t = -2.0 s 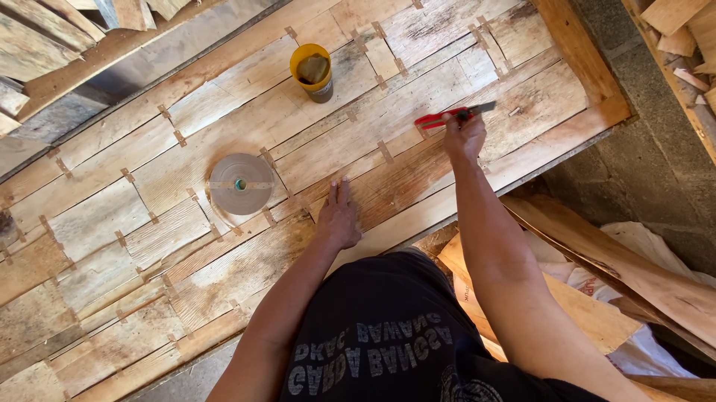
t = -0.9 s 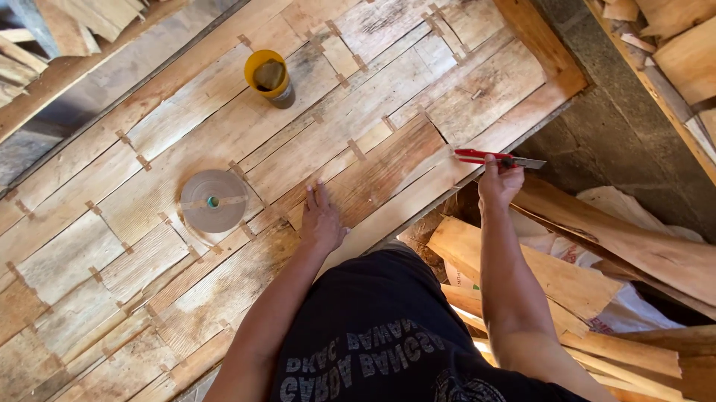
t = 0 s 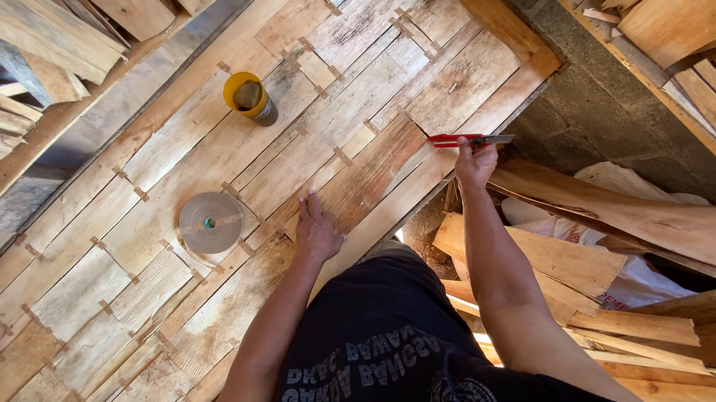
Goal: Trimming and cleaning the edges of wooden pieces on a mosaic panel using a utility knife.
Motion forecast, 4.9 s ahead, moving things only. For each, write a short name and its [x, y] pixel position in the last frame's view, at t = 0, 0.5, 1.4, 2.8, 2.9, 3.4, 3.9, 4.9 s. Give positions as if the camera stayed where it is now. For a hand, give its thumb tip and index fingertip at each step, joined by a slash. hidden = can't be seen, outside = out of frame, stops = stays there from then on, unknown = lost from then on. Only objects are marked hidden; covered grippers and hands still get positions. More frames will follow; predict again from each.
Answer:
red utility knife: [470, 141] [444, 108] [441, 100] [477, 51] [476, 50] [467, 41] [480, 52] [465, 24]
right hand: [461, 136]/[473, 137] [435, 105]/[447, 103] [432, 101]/[440, 99] [470, 46]/[480, 46] [467, 45]/[478, 44] [458, 39]/[468, 39] [470, 46]/[481, 47] [455, 21]/[468, 22]

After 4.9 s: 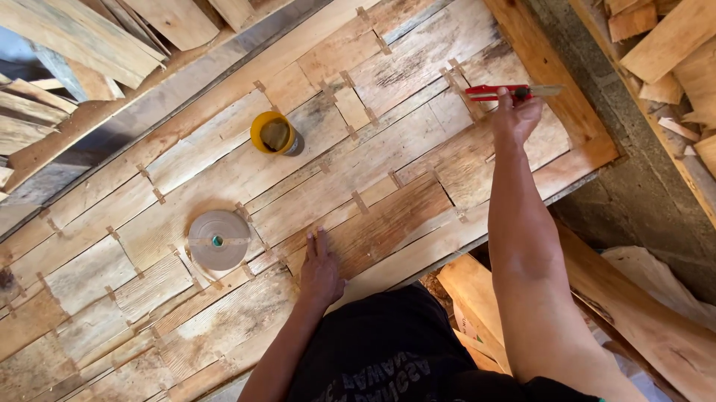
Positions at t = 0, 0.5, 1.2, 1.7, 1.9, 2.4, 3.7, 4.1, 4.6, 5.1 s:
red utility knife: [510, 93] [485, 63] [442, 72] [399, 86] [398, 88] [403, 100] [374, 122] [381, 122] [391, 88] [386, 67]
right hand: [500, 88]/[514, 91] [473, 60]/[485, 58] [431, 74]/[441, 74] [393, 87]/[404, 88] [392, 85]/[403, 87] [391, 108]/[403, 106] [365, 128]/[376, 125] [369, 129]/[382, 126] [380, 93]/[390, 95] [382, 66]/[397, 68]

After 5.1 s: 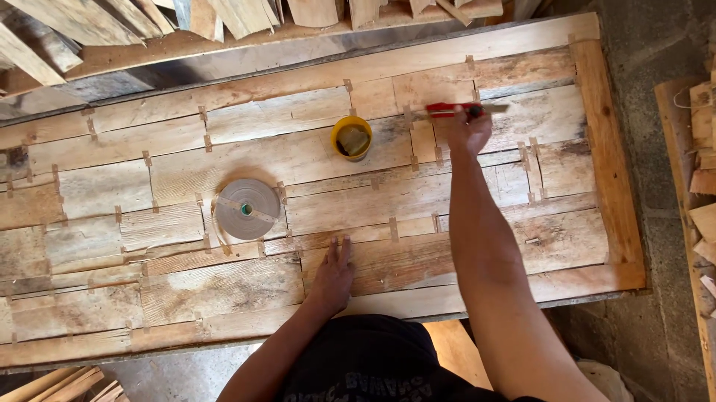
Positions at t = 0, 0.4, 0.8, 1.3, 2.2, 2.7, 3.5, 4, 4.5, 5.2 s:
red utility knife: [465, 109] [458, 103] [442, 104] [446, 117] [515, 97] [514, 87] [520, 57] [517, 40] [528, 41] [426, 192]
left hand: [345, 281]/[346, 270] [346, 283]/[346, 272] [347, 286]/[347, 273] [347, 281]/[348, 271] [351, 285]/[351, 275] [353, 283]/[353, 273] [361, 281]/[362, 269] [367, 287]/[364, 270] [362, 284]/[363, 270] [357, 290]/[350, 273]
right hand: [462, 107]/[475, 114] [453, 104]/[460, 102] [425, 102]/[443, 109] [432, 117]/[443, 116] [507, 93]/[516, 102] [507, 83]/[521, 87] [513, 50]/[527, 54] [508, 37]/[521, 44] [521, 35]/[539, 29] [413, 193]/[412, 193]

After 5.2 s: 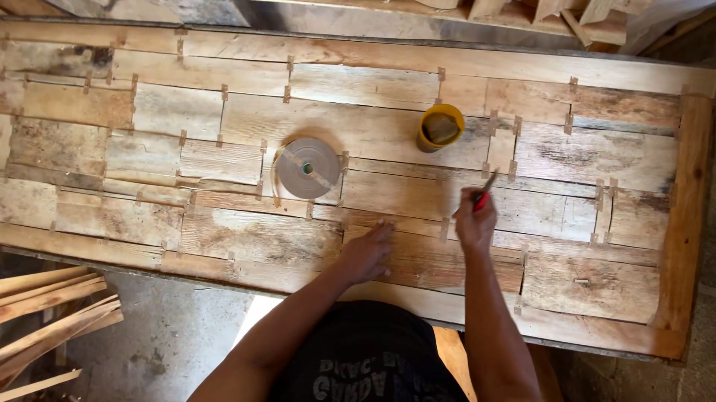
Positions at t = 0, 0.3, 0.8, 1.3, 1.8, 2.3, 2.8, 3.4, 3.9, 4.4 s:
red utility knife: [480, 195] [416, 249] [386, 277] [432, 322] [450, 336] [377, 231] [358, 178] [354, 188] [367, 163] [355, 156]
roll of brown paper tape: [308, 169] [308, 169] [287, 172] [408, 220] [453, 225] [459, 220] stops
left hand: [383, 273]/[381, 255] [319, 206]/[307, 190] [292, 206]/[294, 170] [400, 243]/[424, 227] [431, 239]/[455, 231] [287, 215]/[278, 195] [277, 214]/[267, 184] stops
right hand: [467, 193]/[464, 193] [402, 248]/[402, 246] [373, 276]/[375, 275] [419, 305]/[419, 302] [455, 324]/[444, 313] [360, 228]/[368, 222] [342, 183]/[345, 183] [339, 190]/[343, 190] [350, 160]/[356, 159] [340, 154]/[348, 151]

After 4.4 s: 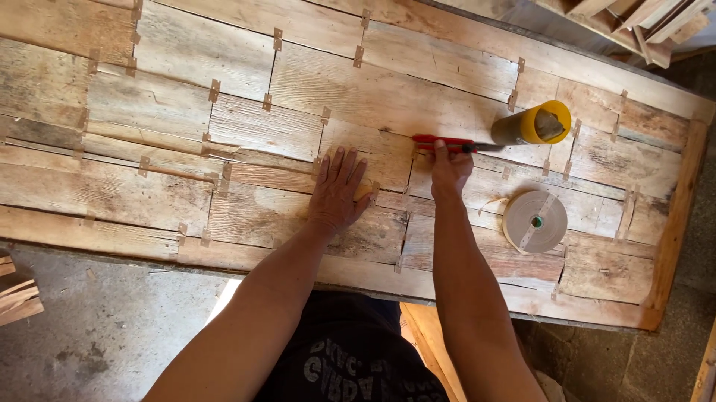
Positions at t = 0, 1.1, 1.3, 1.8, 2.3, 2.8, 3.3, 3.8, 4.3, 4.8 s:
red utility knife: [458, 145] [445, 138] [403, 144] [354, 141] [356, 144] [348, 154] [423, 178] [449, 211] [421, 221] [306, 197]
left hand: [372, 192]/[362, 158] [365, 190]/[354, 153] [355, 188]/[342, 162] [308, 194]/[295, 170] [307, 201]/[294, 172] [303, 200]/[296, 179] [314, 208]/[300, 175] [316, 205]/[300, 174] [310, 199]/[282, 168] [280, 203]/[265, 173]
right hand: [440, 140]/[448, 138] [424, 133]/[436, 132] [383, 141]/[390, 140] [333, 148]/[338, 149] [336, 149]/[344, 149] [331, 163]/[338, 164] [403, 176]/[406, 180] [432, 212]/[438, 212] [413, 232]/[411, 229] [309, 204]/[307, 186]

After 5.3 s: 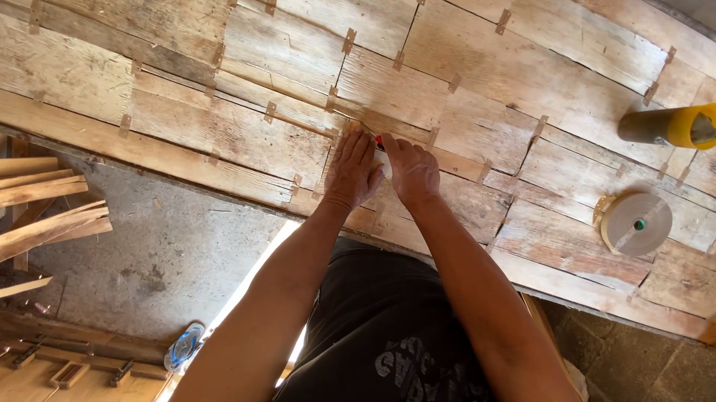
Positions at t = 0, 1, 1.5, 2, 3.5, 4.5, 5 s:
red utility knife: [380, 142] [384, 143] [393, 144] [406, 149] [437, 161] [443, 184] [407, 177]
left hand: [382, 168]/[370, 139] [380, 166]/[369, 136] [380, 166]/[368, 137] [380, 165]/[369, 138] [376, 165]/[366, 137] [395, 133]/[394, 133] [392, 134]/[393, 133]
right hand: [396, 161]/[388, 136] [401, 162]/[390, 134] [412, 169]/[399, 137] [427, 169]/[412, 142] [463, 180]/[441, 154] [443, 197]/[445, 176] [405, 180]/[407, 176]

